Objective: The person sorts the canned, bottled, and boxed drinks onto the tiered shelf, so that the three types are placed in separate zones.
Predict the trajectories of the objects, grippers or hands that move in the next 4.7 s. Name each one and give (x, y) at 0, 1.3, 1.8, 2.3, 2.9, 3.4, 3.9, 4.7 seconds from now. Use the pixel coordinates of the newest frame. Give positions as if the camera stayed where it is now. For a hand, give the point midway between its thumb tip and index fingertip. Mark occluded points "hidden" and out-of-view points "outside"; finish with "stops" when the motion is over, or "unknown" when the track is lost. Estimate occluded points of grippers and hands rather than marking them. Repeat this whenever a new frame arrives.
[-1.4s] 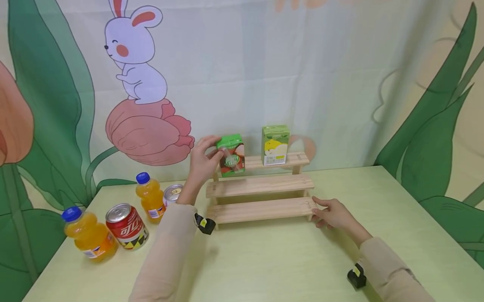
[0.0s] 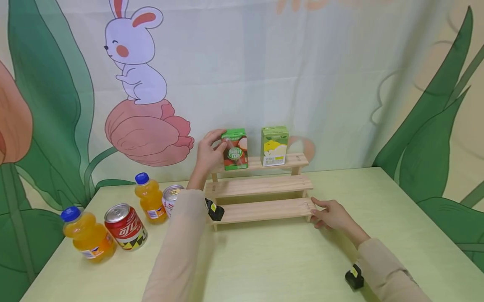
left hand: (228, 138) (227, 137) (223, 141) (220, 147) (218, 153) (216, 158) (213, 164) (207, 173)

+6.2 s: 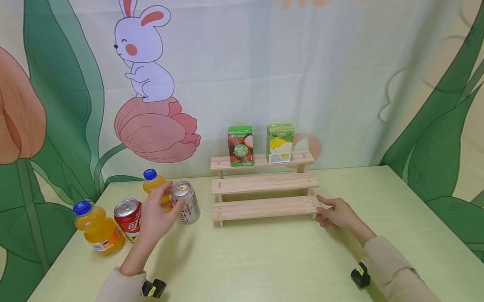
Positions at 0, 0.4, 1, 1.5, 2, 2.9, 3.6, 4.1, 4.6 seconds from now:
silver Coca-Cola can: (185, 202) (185, 202) (185, 202) (186, 203) (186, 204) (187, 203) (185, 199) (187, 194) (190, 191)
left hand: (184, 188) (181, 190) (183, 190) (185, 192) (189, 191) (191, 189) (190, 185) (192, 181) (194, 178)

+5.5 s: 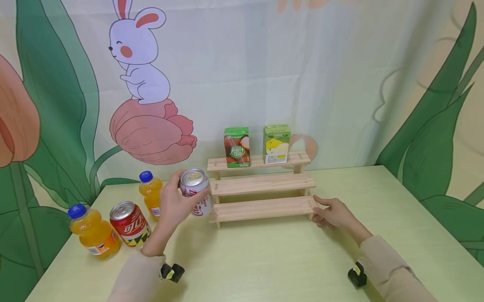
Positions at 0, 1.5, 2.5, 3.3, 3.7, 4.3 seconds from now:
silver Coca-Cola can: (197, 192) (217, 191) (229, 186) (239, 180) (245, 179) (252, 178)
left hand: (201, 179) (221, 176) (234, 172) (242, 167) (248, 167) (254, 166)

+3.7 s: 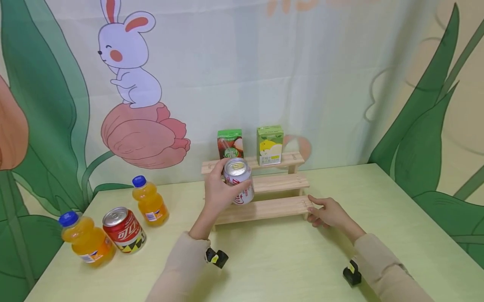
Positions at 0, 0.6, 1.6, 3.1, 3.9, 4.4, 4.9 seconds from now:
silver Coca-Cola can: (240, 181) (246, 180) (254, 176) (272, 170) stops
left hand: (242, 169) (248, 167) (256, 164) (270, 158) (269, 159) (261, 163) (255, 172)

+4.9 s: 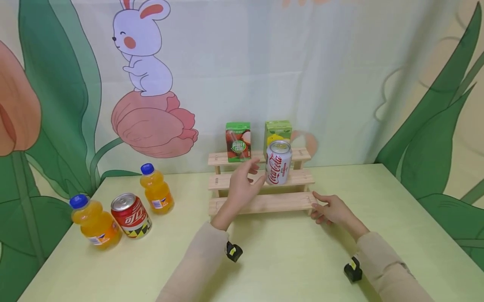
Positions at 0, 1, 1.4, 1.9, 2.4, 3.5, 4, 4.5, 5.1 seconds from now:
left hand: (261, 166) (249, 178) (237, 182) (220, 187) (205, 191) (177, 199) (160, 199) (141, 198) (133, 201)

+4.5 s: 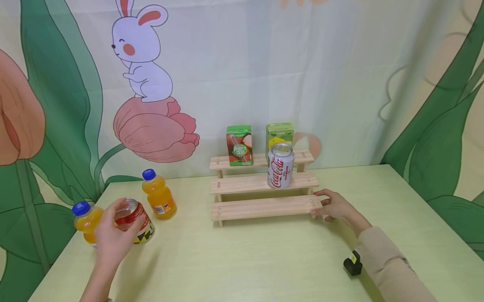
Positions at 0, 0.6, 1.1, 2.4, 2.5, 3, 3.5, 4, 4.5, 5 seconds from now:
red cola can with yellow pattern: (135, 221) (135, 221) (134, 222) (135, 223) (135, 223) (132, 220) (136, 217) (140, 215) (143, 212) (149, 210)
left hand: (144, 203) (135, 206) (136, 204) (140, 203) (139, 204) (136, 203) (139, 201) (144, 198) (148, 196) (154, 194)

